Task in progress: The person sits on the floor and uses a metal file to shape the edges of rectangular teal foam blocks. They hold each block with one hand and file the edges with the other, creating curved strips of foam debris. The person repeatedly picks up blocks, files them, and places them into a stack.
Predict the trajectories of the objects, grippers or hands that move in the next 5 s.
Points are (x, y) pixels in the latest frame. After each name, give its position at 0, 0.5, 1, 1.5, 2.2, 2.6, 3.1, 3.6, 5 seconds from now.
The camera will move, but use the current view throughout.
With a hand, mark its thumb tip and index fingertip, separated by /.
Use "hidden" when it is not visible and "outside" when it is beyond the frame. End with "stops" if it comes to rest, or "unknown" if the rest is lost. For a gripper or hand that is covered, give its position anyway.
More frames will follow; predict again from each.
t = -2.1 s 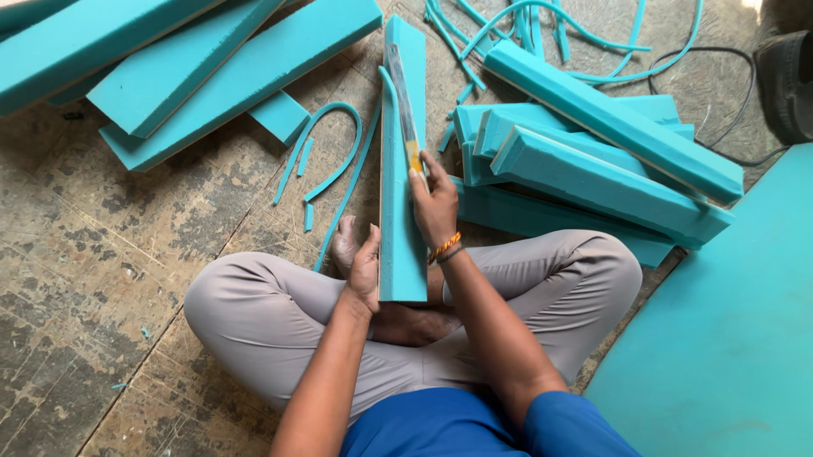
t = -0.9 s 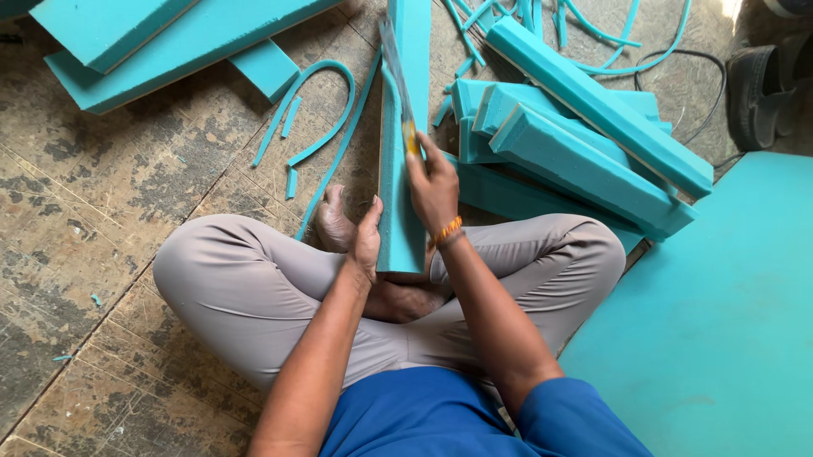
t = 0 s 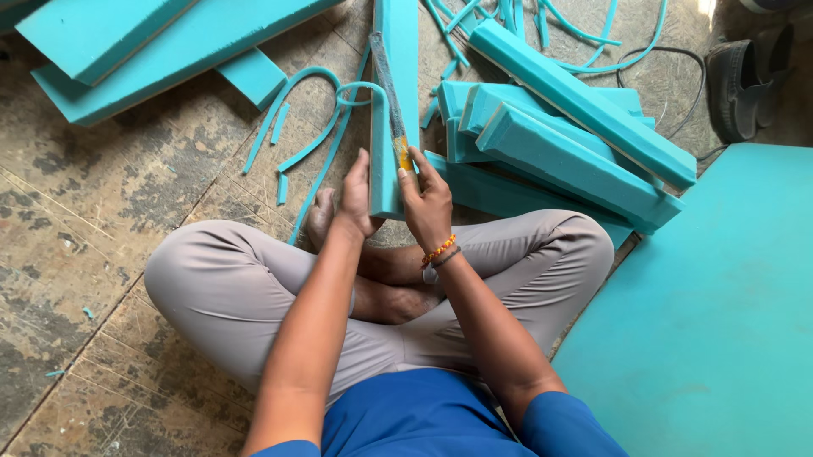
long metal file with yellow handle: (396, 122) (390, 120) (389, 128) (390, 180) (376, 193) (443, 121) (388, 133) (273, 145) (182, 140)
teal foam block: (398, 89) (399, 83) (401, 84) (399, 90) (401, 86) (367, 63) (330, 55) (345, 45) (320, 71)
thin teal foam strip: (360, 85) (351, 85) (342, 80) (320, 105) (314, 130) (268, 147) (237, 144) (284, 150) (284, 150)
left hand: (362, 151)/(397, 153) (361, 163)/(395, 159) (363, 159)/(395, 156) (364, 158)/(394, 159) (350, 161)/(382, 155) (269, 166)/(307, 135) (240, 162)/(252, 152) (237, 147)/(251, 129) (135, 150)/(160, 136)
right hand: (403, 170)/(414, 144) (395, 170)/(405, 144) (398, 186)/(408, 159) (400, 239)/(409, 210) (396, 262)/(400, 229) (442, 201)/(461, 167) (406, 212)/(416, 177) (332, 211)/(325, 177) (261, 223)/(250, 177)

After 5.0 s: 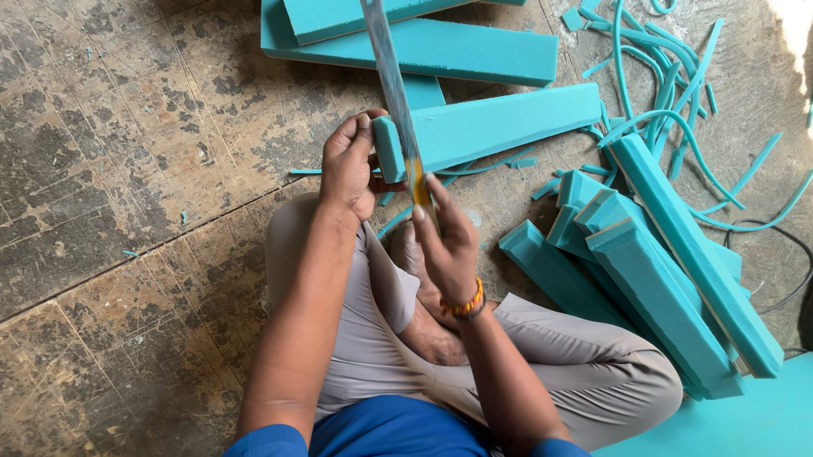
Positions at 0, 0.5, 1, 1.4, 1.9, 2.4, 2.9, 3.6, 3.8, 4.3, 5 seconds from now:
long metal file with yellow handle: (405, 127) (412, 163) (425, 187) (548, 150) (669, 185) (738, 314) (642, 236) (521, 242) (519, 236) (584, 185) (544, 198)
teal foam block: (493, 126) (493, 131) (492, 124) (494, 127) (539, 148) (660, 292) (641, 352) stops
teal foam block: outside outside outside outside outside outside outside outside outside (539, 72) (591, 202)
left hand: (365, 115)/(385, 115) (368, 116)/(387, 115) (332, 105)/(393, 108) (416, 151)/(404, 102) (467, 176)/(478, 123) (611, 208)/(617, 195) (474, 150)/(484, 122) outside outside (453, 70)/(424, 80) (450, 212)/(488, 228)
right hand: (417, 216)/(431, 179) (428, 247)/(439, 211) (444, 281)/(454, 253) (495, 204)/(498, 195) (587, 181)/(605, 189) (644, 276)/(650, 292) (568, 269)/(572, 256) (497, 277)/(492, 268) (498, 274)/(492, 264) (547, 236)/(544, 224) (524, 251)/(527, 240)

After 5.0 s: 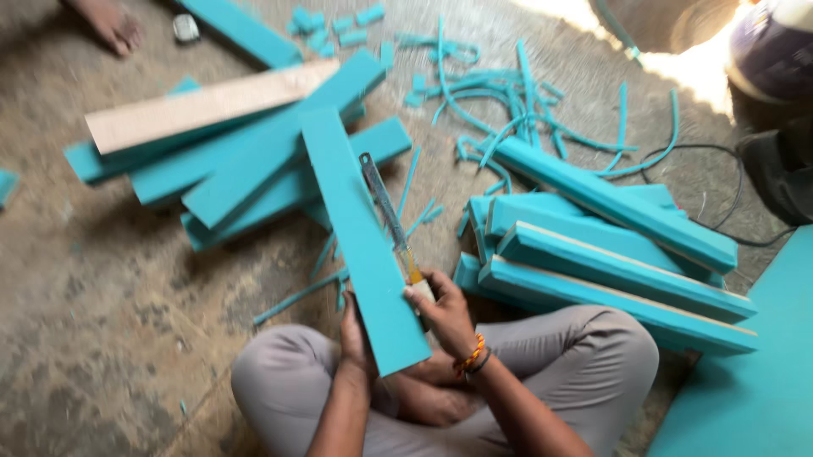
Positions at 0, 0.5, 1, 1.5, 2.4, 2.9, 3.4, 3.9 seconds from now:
long metal file with yellow handle: (398, 236) (385, 224) (316, 191) (319, 187) (327, 204) (325, 202) (326, 203) (337, 228)
teal foam block: (362, 241) (343, 282) (354, 288) (354, 282) (355, 279) (351, 279) stops
left hand: (343, 291)/(386, 281) (369, 365)/(410, 360) (374, 376)/(426, 380) (377, 375)/(422, 372) (381, 372)/(423, 369) (378, 371)/(421, 368) (379, 370)/(421, 370) (377, 368)/(417, 363)
right hand: (408, 286)/(411, 273) (396, 277)/(398, 249) (338, 241)/(342, 213) (341, 233)/(345, 210) (351, 248)/(353, 223) (353, 245)/(356, 222) (354, 249)/(356, 224) (360, 268)/(361, 241)

